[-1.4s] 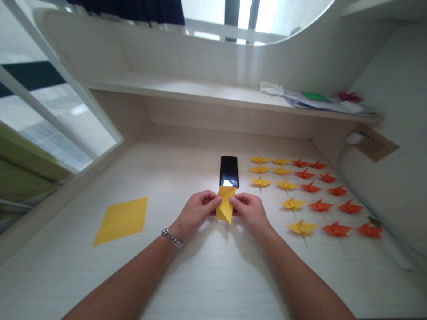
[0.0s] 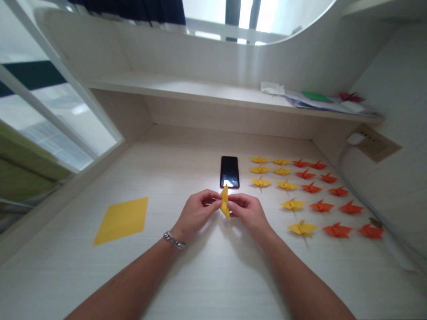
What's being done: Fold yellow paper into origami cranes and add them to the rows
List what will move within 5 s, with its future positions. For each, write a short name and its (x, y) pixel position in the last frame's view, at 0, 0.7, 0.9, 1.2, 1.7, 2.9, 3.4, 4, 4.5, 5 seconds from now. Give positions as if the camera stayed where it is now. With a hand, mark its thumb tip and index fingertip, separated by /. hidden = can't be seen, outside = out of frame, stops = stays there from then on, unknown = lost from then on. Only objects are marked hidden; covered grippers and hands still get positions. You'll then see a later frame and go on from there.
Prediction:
folded yellow origami paper: (225, 203) (225, 202) (225, 202) (225, 199) (224, 196) (230, 206) (231, 212) (231, 213) (231, 211) (227, 209)
left hand: (224, 202)/(223, 200) (227, 215)/(224, 205) (226, 212)/(224, 204) (225, 209)/(224, 202) (225, 206)/(224, 201) (224, 201)/(226, 200) (226, 205)/(225, 203) (225, 209)/(226, 206) (224, 206)/(223, 207) (223, 204)/(223, 202)
right hand: (228, 203)/(225, 199) (227, 207)/(225, 202) (227, 206)/(225, 200) (227, 204)/(225, 199) (223, 215)/(224, 199) (232, 207)/(224, 199) (228, 208)/(229, 197) (230, 208)/(228, 202) (227, 211)/(227, 200) (229, 210)/(228, 208)

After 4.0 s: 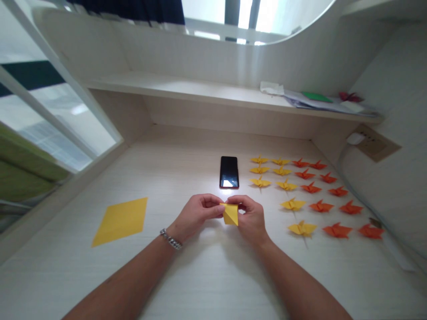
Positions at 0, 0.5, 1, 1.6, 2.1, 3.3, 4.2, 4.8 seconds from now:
folded yellow origami paper: (231, 213) (231, 211) (226, 209) (221, 201) (223, 199) (225, 203) (224, 207) (225, 208)
left hand: (225, 209)/(225, 206) (223, 206)/(223, 207) (222, 204)/(223, 203) (219, 197)/(216, 195) (219, 199)/(217, 195) (227, 210)/(222, 202) (229, 210)/(227, 205) (229, 208)/(229, 206)
right hand: (229, 208)/(228, 202) (227, 211)/(227, 200) (228, 211)/(228, 208) (227, 204)/(224, 197) (229, 202)/(231, 195) stops

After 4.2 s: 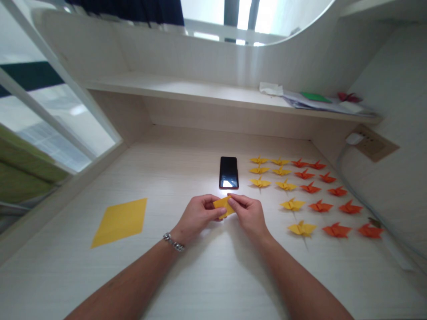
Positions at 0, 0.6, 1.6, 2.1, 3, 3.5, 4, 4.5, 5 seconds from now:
folded yellow origami paper: (223, 207) (225, 208) (224, 213) (227, 207) (228, 205) (226, 202) (224, 197) stops
right hand: (230, 200)/(227, 195) (229, 201)/(228, 194) (226, 203)/(226, 202) (232, 198)/(231, 198) (233, 195)/(231, 197) (232, 196)/(229, 198) (226, 204)/(228, 207) stops

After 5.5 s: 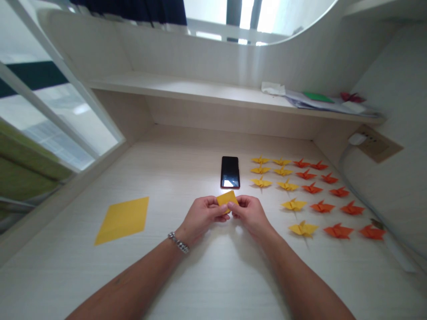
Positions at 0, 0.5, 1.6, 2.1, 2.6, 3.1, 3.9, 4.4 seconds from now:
left hand: (230, 206)/(226, 210) (228, 204)/(227, 203) (224, 199)/(224, 200) (223, 199)/(222, 200) (228, 204)/(225, 203) (227, 205)/(226, 203) (224, 198)/(222, 200) (227, 204)/(224, 201)

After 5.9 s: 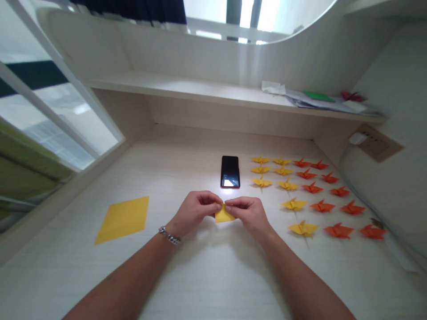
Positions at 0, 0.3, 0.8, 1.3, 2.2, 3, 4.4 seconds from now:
left hand: (222, 207)/(223, 204) (219, 207)/(221, 206) (223, 208)/(223, 205) (220, 202)/(224, 200) (224, 208)/(222, 204) (224, 201)/(223, 195) (223, 204)/(217, 199)
right hand: (226, 209)/(225, 203) (226, 213)/(226, 206) (226, 209)/(225, 208) (227, 209)/(227, 206) (224, 211)/(223, 209) (226, 208)/(227, 213) (227, 209)/(226, 214)

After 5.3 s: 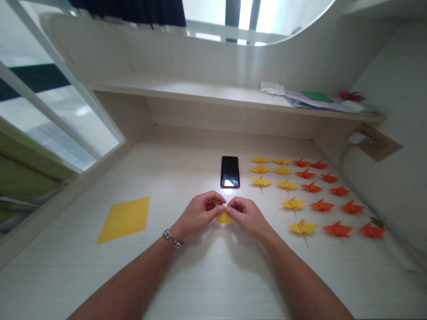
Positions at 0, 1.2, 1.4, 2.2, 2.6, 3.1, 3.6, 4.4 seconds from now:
folded yellow origami paper: (224, 217) (225, 204) (224, 207) (223, 212) stops
left hand: (226, 208)/(225, 204) (229, 208)/(228, 206) (228, 207)/(226, 207) (225, 207)/(225, 206) (225, 209)/(224, 212) (225, 209)/(223, 213) (227, 212)/(230, 211) (226, 208)/(226, 205)
right hand: (227, 209)/(228, 215) (231, 201)/(231, 200) (229, 205)/(232, 204) (230, 207)/(229, 204) (231, 208)/(230, 203) (235, 207)/(230, 203) (227, 208)/(226, 209) (228, 208)/(227, 209)

